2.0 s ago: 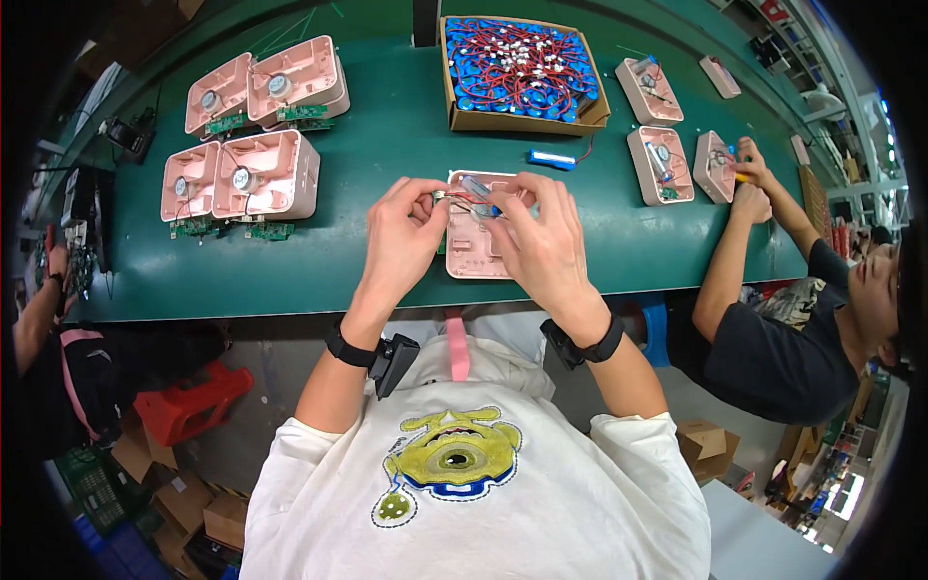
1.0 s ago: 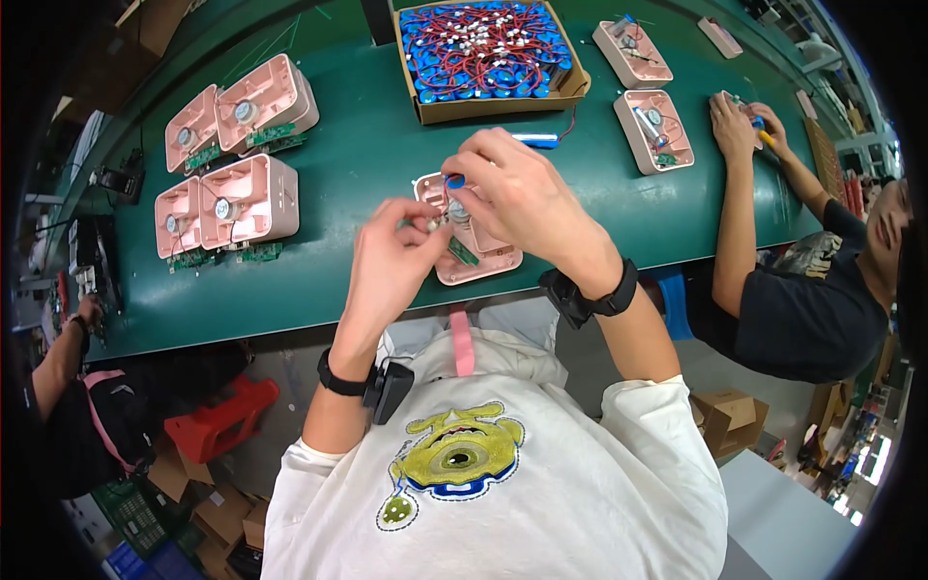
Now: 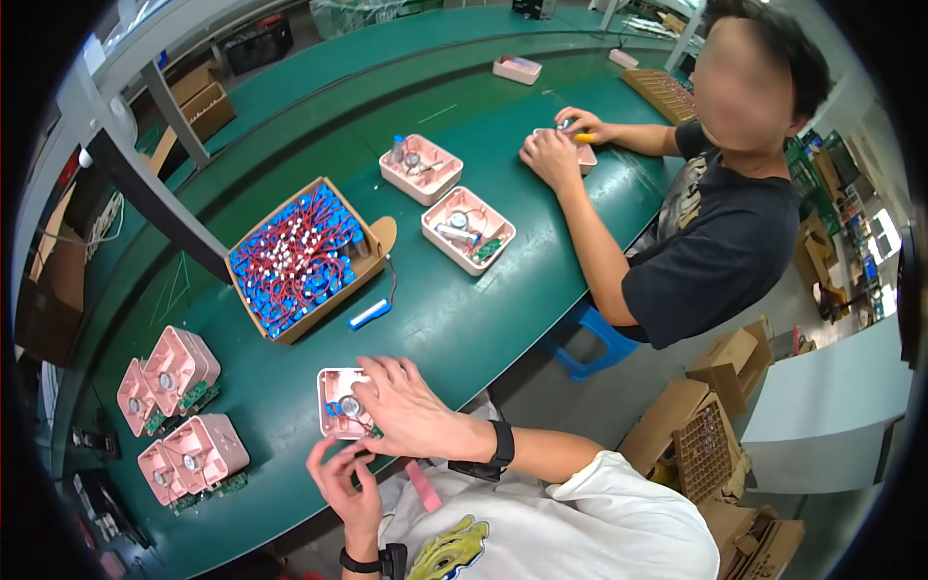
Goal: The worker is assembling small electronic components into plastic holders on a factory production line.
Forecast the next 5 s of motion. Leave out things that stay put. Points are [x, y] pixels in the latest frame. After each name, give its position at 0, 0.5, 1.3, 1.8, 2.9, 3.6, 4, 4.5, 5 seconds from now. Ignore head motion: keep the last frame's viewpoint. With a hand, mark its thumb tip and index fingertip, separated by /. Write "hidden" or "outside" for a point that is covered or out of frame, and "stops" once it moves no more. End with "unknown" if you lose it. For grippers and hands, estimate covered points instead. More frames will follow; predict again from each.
pink plastic housing with speaker: [355, 403] [429, 288] [469, 238] stops
pink plastic housing with speaker: [202, 451] [202, 451] [202, 451] [204, 451] [345, 399] [355, 399] stops
pink plastic housing with speaker: [162, 473] [162, 473] [162, 473] [174, 463] [192, 451] stops
blue battery with red wires: [334, 410] [419, 284] [448, 220] stops
green circuit board: [373, 429] [446, 319] hidden hidden [478, 260] stops
green circuit board: [232, 483] [232, 483] [232, 483] [232, 484] [307, 422] [298, 395] stops
green circuit board: [187, 498] [187, 498] [187, 498] [199, 491] [212, 484] stops
left hand: [359, 458]/[354, 450] [340, 454]/[340, 446] [233, 499]/[223, 493] [160, 481]/[165, 474] [325, 431]/[312, 409] [303, 394]/[293, 379] [307, 391]/[300, 377] stops
right hand: [366, 438]/[362, 385] [436, 322]/[448, 268] [351, 414]/[310, 358] [254, 465]/[201, 422] [369, 333]/[367, 310] [340, 335]/[319, 331] [332, 355]/[328, 355] [320, 380]/[326, 371] [318, 383]/[319, 375]

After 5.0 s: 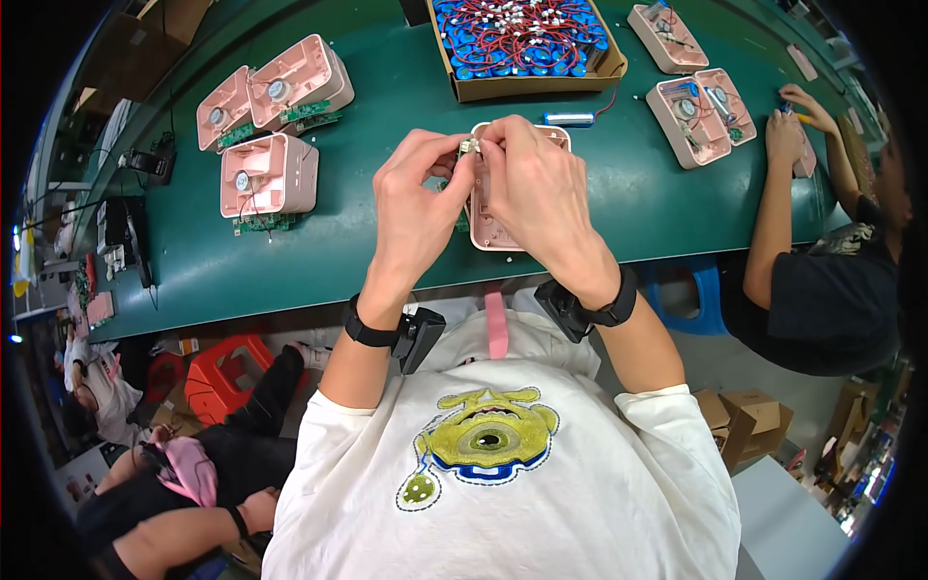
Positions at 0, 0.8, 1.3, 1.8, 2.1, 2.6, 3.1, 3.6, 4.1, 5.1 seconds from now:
blue battery with red wires: [568, 119] [568, 119] [587, 122] [576, 131] [582, 136] [597, 149] [503, 105] [509, 115] [515, 126] hidden
left hand: [467, 160]/[465, 139] [453, 157]/[452, 141] [451, 158]/[448, 138] [450, 157]/[446, 138] [452, 153]/[446, 137] [462, 144]/[461, 136] [463, 147]/[464, 138] [473, 154]/[472, 139] [477, 159]/[473, 142] [484, 152]/[480, 140]
right hand: [488, 146]/[494, 140] [624, 104]/[626, 100] [629, 94]/[616, 86] [593, 127]/[587, 127] [586, 126]/[578, 124] [587, 84]/[583, 73] [499, 72]/[496, 69] [544, 46]/[529, 59] [535, 41]/[499, 62] [512, 87]/[503, 73]

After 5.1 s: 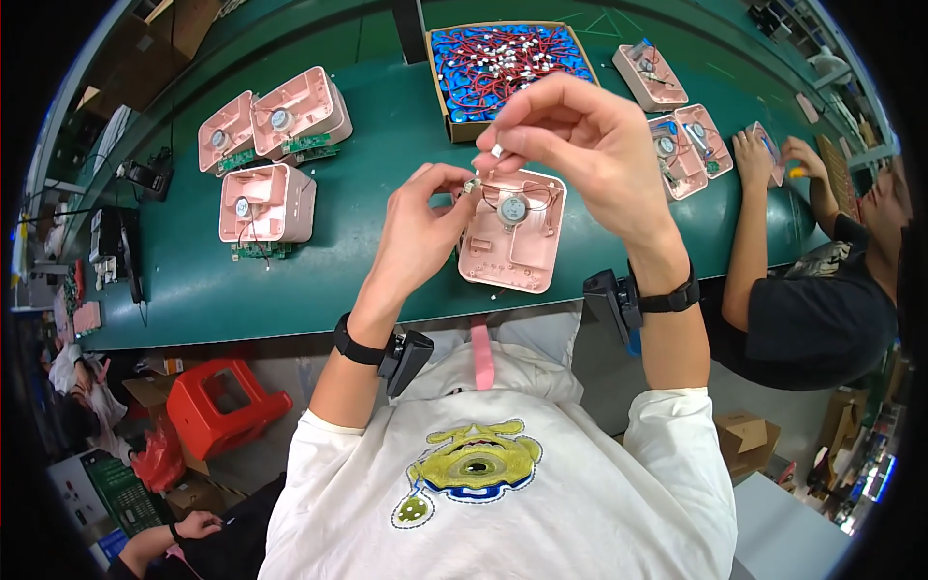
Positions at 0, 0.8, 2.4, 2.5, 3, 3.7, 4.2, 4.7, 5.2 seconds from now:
pink plastic housing with speaker: [512, 231] [512, 231] [499, 224] [499, 225] [514, 226] [515, 225] [538, 207] [632, 180] [648, 165]
pink plastic housing with speaker: hidden hidden hidden hidden hidden [490, 256] [490, 256] [490, 256] [498, 224]
blue battery with red wires: hidden [515, 180] [490, 165] [490, 166] [487, 158] [493, 173] [509, 165] [606, 147] [626, 136]
green circuit board: [470, 187] [467, 190] [467, 199] [466, 199] [464, 200] [461, 200] [512, 222] [614, 183] [620, 166]
left hand: [475, 194]/[471, 182] [473, 198]/[468, 184] [474, 207]/[466, 192] [474, 208]/[466, 192] [468, 206]/[464, 196] [465, 207]/[457, 192] [493, 232]/[497, 213] [427, 231]/[421, 207] [459, 239]/[450, 218]
right hand: [506, 139]/[498, 125] [525, 140]/[516, 124] [484, 195]/[497, 178] [483, 196]/[496, 181] [483, 199]/[489, 193] [521, 231]/[553, 167] [518, 256]/[566, 166] [618, 213]/[651, 154] [543, 277]/[514, 264]

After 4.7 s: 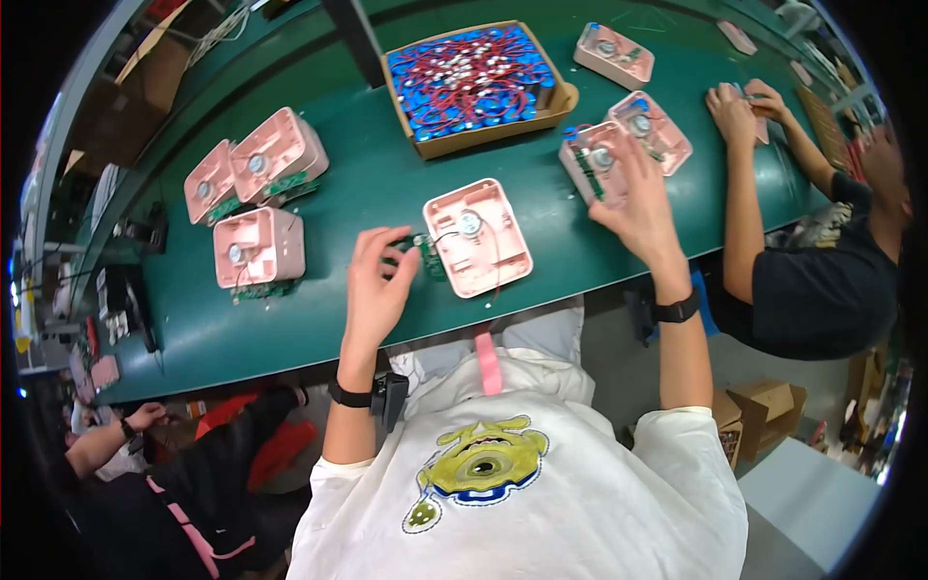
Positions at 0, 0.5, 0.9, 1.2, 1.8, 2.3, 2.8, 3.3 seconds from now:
pink plastic housing with speaker: [477, 238] [478, 237] [490, 242] [478, 259] stops
blue battery with red wires: [574, 139] [589, 125] stops
left hand: [411, 253]/[402, 231] [443, 255]/[432, 236] [450, 247]/[439, 235] [439, 236]/[429, 224] [445, 246]/[434, 230] [445, 251]/[433, 237] stops
right hand: [598, 203]/[620, 137] [528, 280]/[497, 273] [489, 214]/[479, 212] [484, 202]/[478, 204] [468, 227]/[468, 225] [474, 225]/[473, 218] [496, 201]/[495, 200] [456, 242]/[461, 237]

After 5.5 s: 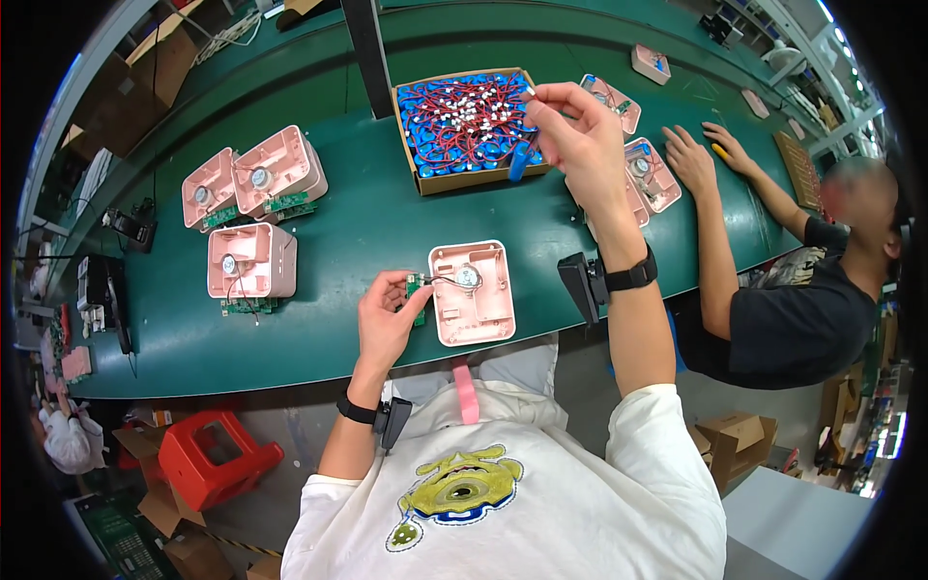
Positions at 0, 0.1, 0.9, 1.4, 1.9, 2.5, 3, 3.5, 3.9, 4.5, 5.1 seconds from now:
pink plastic housing with speaker: [471, 293] [471, 293] [471, 293] [471, 293] [471, 293] [471, 293] [471, 294] [465, 293] [467, 291] [539, 253] [592, 178]
blue battery with red wires: [519, 161] [517, 165] [491, 267] hidden hidden [479, 316] [491, 290] [483, 275] [485, 271] hidden hidden
green circuit board: hidden hidden [426, 284] [430, 283] [429, 284] [428, 283] [460, 323] [464, 324] [461, 327] hidden hidden
right hand: [532, 103]/[524, 100] [530, 111]/[518, 107] [483, 231]/[480, 241] [452, 283]/[456, 291] [451, 281]/[456, 285] [454, 279]/[462, 275] [483, 310]/[487, 263] [496, 311]/[490, 285] [490, 312]/[488, 284] [522, 297]/[534, 250] [589, 211]/[597, 163]

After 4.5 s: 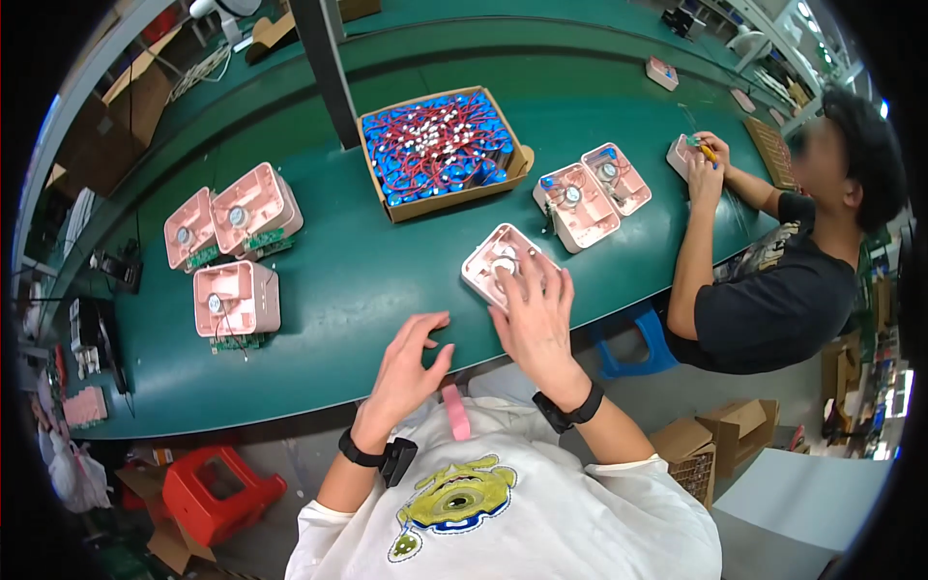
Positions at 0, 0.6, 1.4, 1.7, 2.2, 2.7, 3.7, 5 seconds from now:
pink plastic housing with speaker: [509, 270] [558, 188] stops
pink plastic housing with speaker: [232, 299] [232, 299] [398, 308] [433, 313] stops
green circuit board: [239, 342] [239, 342] [372, 347] [392, 337] [385, 319] [382, 317] [398, 328] [394, 322]
left hand: [451, 347]/[451, 320] [186, 321]/[175, 317] [371, 297]/[369, 272] [397, 286]/[391, 266] [391, 331]/[379, 313] [388, 328]/[377, 310] [394, 338]/[389, 316] [396, 333]/[386, 314]
right hand: [498, 314]/[504, 267] [557, 221]/[561, 173] [410, 330]/[384, 310] [430, 311]/[417, 304] [432, 267]/[416, 264] [429, 299]/[413, 305] [414, 322]/[419, 319] [410, 319]/[412, 313]

